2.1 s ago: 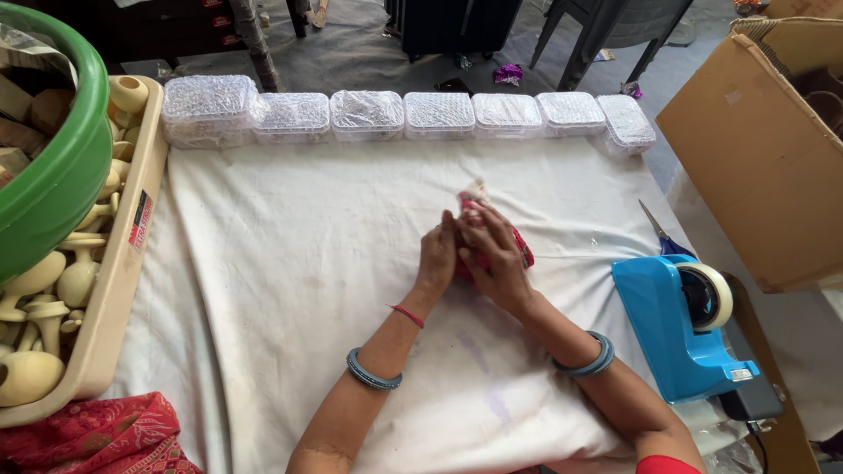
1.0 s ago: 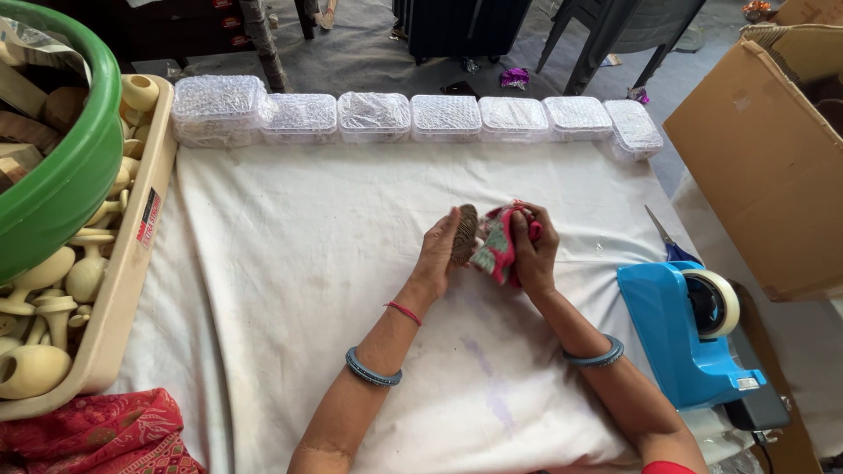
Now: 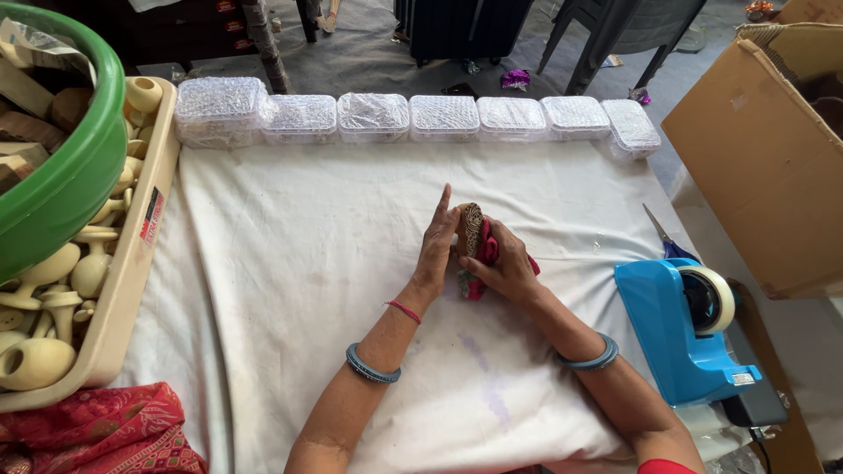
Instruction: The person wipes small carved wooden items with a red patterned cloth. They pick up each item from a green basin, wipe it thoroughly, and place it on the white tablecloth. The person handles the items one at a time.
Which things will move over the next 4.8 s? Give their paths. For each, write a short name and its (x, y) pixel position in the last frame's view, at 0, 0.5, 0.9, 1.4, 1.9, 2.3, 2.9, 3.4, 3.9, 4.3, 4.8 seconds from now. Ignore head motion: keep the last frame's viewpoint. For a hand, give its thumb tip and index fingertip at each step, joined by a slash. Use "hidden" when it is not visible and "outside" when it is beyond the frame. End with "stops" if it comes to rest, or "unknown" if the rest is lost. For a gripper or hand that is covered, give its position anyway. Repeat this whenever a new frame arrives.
red patterned wiping cloth: (493, 250) (502, 248) (502, 253) (502, 257) (495, 247) (498, 251) (505, 236) (491, 239) (494, 238) (488, 243) (499, 232)
oblong dark carved wooden block: (469, 232) (480, 216) (481, 215) (466, 224) (464, 226) (459, 227) (482, 215) (470, 224) (470, 216) (469, 211) (462, 208)
left hand: (453, 207)/(456, 189) (463, 214)/(465, 208) (480, 232)/(468, 191) (475, 228)/(460, 221) (472, 231)/(459, 226) (470, 228)/(458, 228) (479, 223)/(480, 224) (471, 233)/(469, 213) (476, 225)/(468, 215) (469, 215)/(470, 220) (471, 220)/(458, 203)
right hand: (462, 259)/(476, 214) (504, 220)/(503, 204) (506, 218)/(500, 208) (489, 238)/(486, 207) (497, 239)/(484, 206) (484, 243)/(467, 222) (503, 218)/(511, 195) (490, 245)/(481, 220) (502, 236)/(492, 213) (495, 239)/(485, 215) (506, 223)/(506, 207)

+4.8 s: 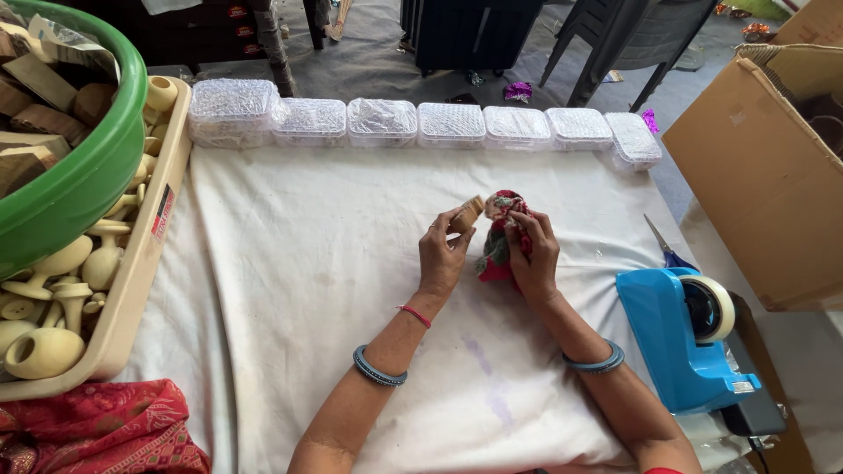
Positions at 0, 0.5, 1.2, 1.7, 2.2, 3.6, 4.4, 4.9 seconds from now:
red patterned wiping cloth: (502, 238) (496, 243) (477, 259) (492, 242) (502, 269) (502, 288) (484, 296) (465, 292)
oblong dark carved wooden block: (466, 215) (475, 225) (464, 214) (460, 216) (457, 218) (564, 213) (562, 233) (562, 233)
left hand: (475, 226)/(463, 209) (483, 236)/(477, 215) (465, 221)/(465, 215) (465, 226)/(477, 215) (447, 217)/(459, 202) (496, 279)/(505, 239) (482, 266)/(465, 218) (422, 262)/(416, 224)
right hand: (509, 230)/(509, 214) (507, 237)/(502, 212) (484, 256)/(483, 236) (502, 234)/(512, 213) (463, 282)/(463, 271) (548, 216)/(571, 200) (475, 293)/(477, 247) (469, 273)/(469, 255)

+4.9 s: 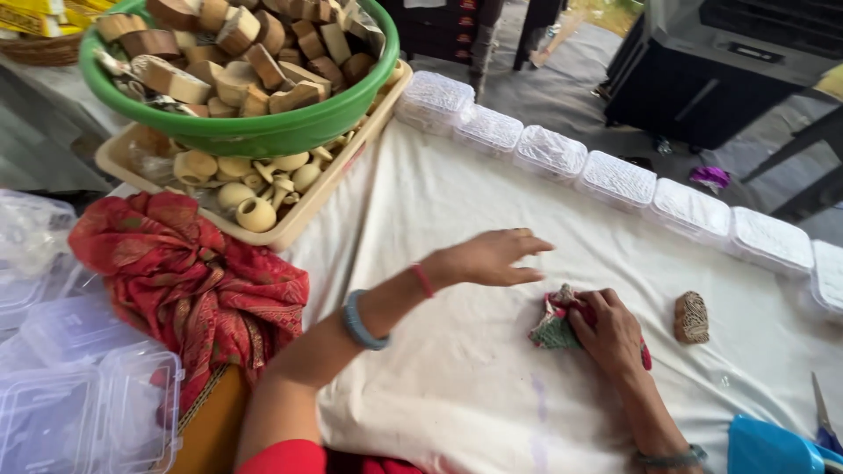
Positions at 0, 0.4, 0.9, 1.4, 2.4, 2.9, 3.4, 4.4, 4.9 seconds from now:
small round white-patterned wooden block: hidden hidden hidden (276, 42) (250, 29) (244, 25) stops
left hand: (538, 276)/(546, 243) (332, 112)/(331, 99) (288, 86)/(275, 44) (286, 70)/(269, 17) (266, 37)/(233, 16) (283, 47)/(260, 31) (342, 27)/(336, 11) (300, 68)/(286, 50) (319, 90)/(300, 75)
right hand: (573, 311)/(579, 295) (571, 311)/(577, 296) (573, 313)/(579, 295) (573, 312)/(579, 294) (576, 314)/(583, 297) (578, 316)/(585, 296) (553, 314)/(571, 290) (568, 315)/(576, 293) (569, 315)/(577, 293)

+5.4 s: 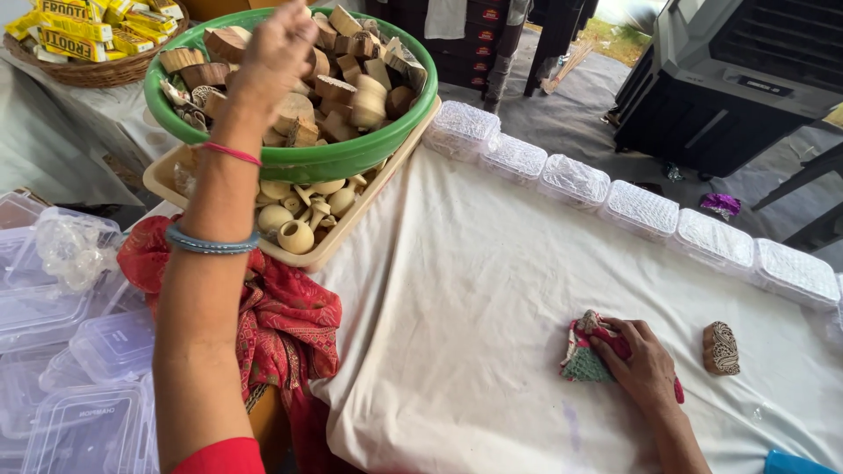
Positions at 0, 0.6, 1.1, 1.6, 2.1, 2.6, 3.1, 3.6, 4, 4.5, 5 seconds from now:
red patterned wiping cloth: (593, 348) (593, 348) (593, 348) (593, 348) (593, 348) (593, 348) (589, 335) (630, 310) (603, 302) (618, 302) (602, 310)
paisley-shaped carved wooden block: hidden hidden hidden hidden (300, 112) (341, 86) (541, 241) (584, 294) (579, 298) (596, 302) (605, 294)
long leaf-shaped wooden block: hidden (304, 113) (313, 100) (328, 42) (325, 86) stops
left hand: (317, 31)/(316, 16) (322, 138)/(292, 113) (291, 74)/(305, 63) (317, 28)/outside (313, 127)/(288, 96) (318, 61)/(342, 72) (531, 218)/(554, 231) (572, 267)/(594, 287) (584, 272)/(606, 287) (599, 271)/(617, 299) (600, 271)/(625, 294)
right hand: (596, 341)/(605, 321) (596, 343)/(606, 322) (596, 341)/(605, 318) (592, 344)/(608, 310) (594, 343)/(607, 313) (595, 344)/(608, 313) (588, 337)/(586, 313) (643, 310)/(651, 297) (583, 306)/(608, 290) (610, 306)/(622, 292) (601, 321)/(609, 304)

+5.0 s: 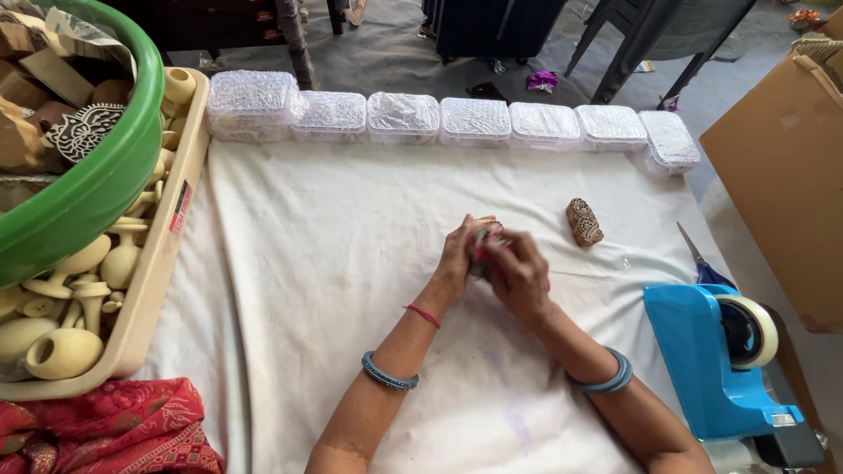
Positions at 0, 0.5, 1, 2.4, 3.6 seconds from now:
red patterned wiping cloth: (485, 250) (476, 256) (478, 254) (504, 231) (490, 237)
left hand: (469, 212)/(499, 222) (464, 213)/(492, 213) (462, 210)/(490, 209) (457, 211)/(484, 229) (449, 207)/(482, 217)
right hand: (488, 260)/(488, 241) (477, 268)/(474, 251) (478, 267)/(473, 248) (499, 240)/(505, 215) (486, 243)/(493, 222)

